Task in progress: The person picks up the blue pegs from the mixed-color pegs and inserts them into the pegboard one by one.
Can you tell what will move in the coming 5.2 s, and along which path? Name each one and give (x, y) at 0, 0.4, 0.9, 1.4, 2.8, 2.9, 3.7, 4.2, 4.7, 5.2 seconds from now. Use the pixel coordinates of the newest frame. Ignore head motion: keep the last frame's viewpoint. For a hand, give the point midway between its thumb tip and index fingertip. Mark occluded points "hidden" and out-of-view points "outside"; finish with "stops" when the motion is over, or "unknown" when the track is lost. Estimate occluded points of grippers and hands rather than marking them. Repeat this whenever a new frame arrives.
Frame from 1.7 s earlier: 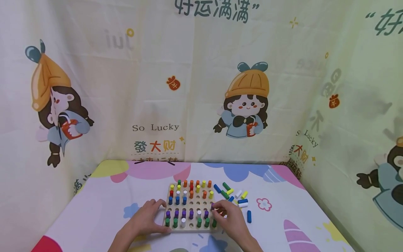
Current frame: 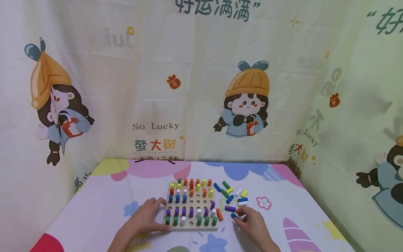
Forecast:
blue peg: (234, 216) (236, 217) (236, 217) (236, 211) (218, 200) (216, 200) (209, 202) (202, 200) (198, 200) (195, 202)
right hand: (235, 220) (235, 222) (236, 222) (235, 216) (218, 204) (217, 204) (208, 205) (201, 204) (197, 204) (196, 203)

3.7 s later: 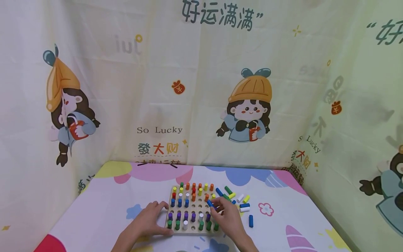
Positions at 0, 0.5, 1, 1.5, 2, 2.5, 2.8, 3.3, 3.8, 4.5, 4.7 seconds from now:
blue peg: (211, 205) (205, 203) (201, 204) (197, 206) (195, 204) stops
right hand: (210, 208) (204, 207) (199, 208) (198, 207) (196, 205) (193, 204) (193, 202) (195, 202) (203, 201) (214, 201) (216, 202)

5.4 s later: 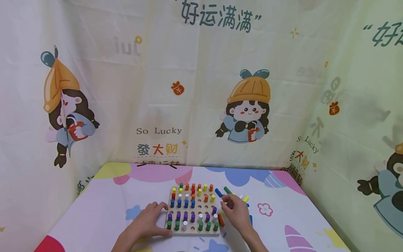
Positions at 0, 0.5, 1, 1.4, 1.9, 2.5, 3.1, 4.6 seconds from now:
right hand: (221, 204) (226, 205) (230, 206) (232, 206) (233, 205) (232, 206) stops

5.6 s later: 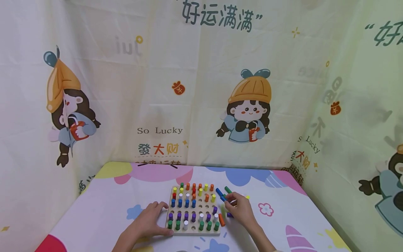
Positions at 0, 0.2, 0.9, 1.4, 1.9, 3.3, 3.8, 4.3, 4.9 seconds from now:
blue peg: (224, 200) (222, 199) (217, 199) (212, 199) (208, 200) (202, 206) stops
right hand: (225, 204) (223, 204) (218, 203) (213, 203) (209, 204) (203, 206) (201, 203) (201, 202) (208, 202)

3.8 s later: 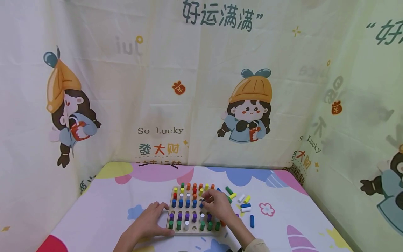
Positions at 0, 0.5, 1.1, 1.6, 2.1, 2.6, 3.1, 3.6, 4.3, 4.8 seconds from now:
right hand: (202, 203) (202, 202) (209, 202) (216, 203) (223, 205) (230, 206) (236, 207) (241, 208) (247, 209) (246, 207)

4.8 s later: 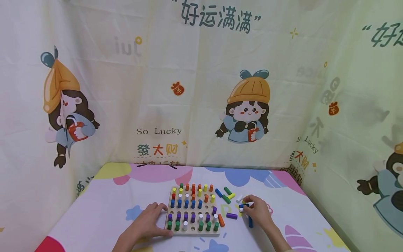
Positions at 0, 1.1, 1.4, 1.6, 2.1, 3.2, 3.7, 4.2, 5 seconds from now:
blue peg: (244, 206) (243, 206) (243, 207) (243, 207) (243, 207) (242, 202) (239, 200) (236, 198) (226, 196)
right hand: (245, 207) (246, 209) (247, 210) (247, 210) (246, 211) (243, 207) (240, 204) (236, 202) (227, 201)

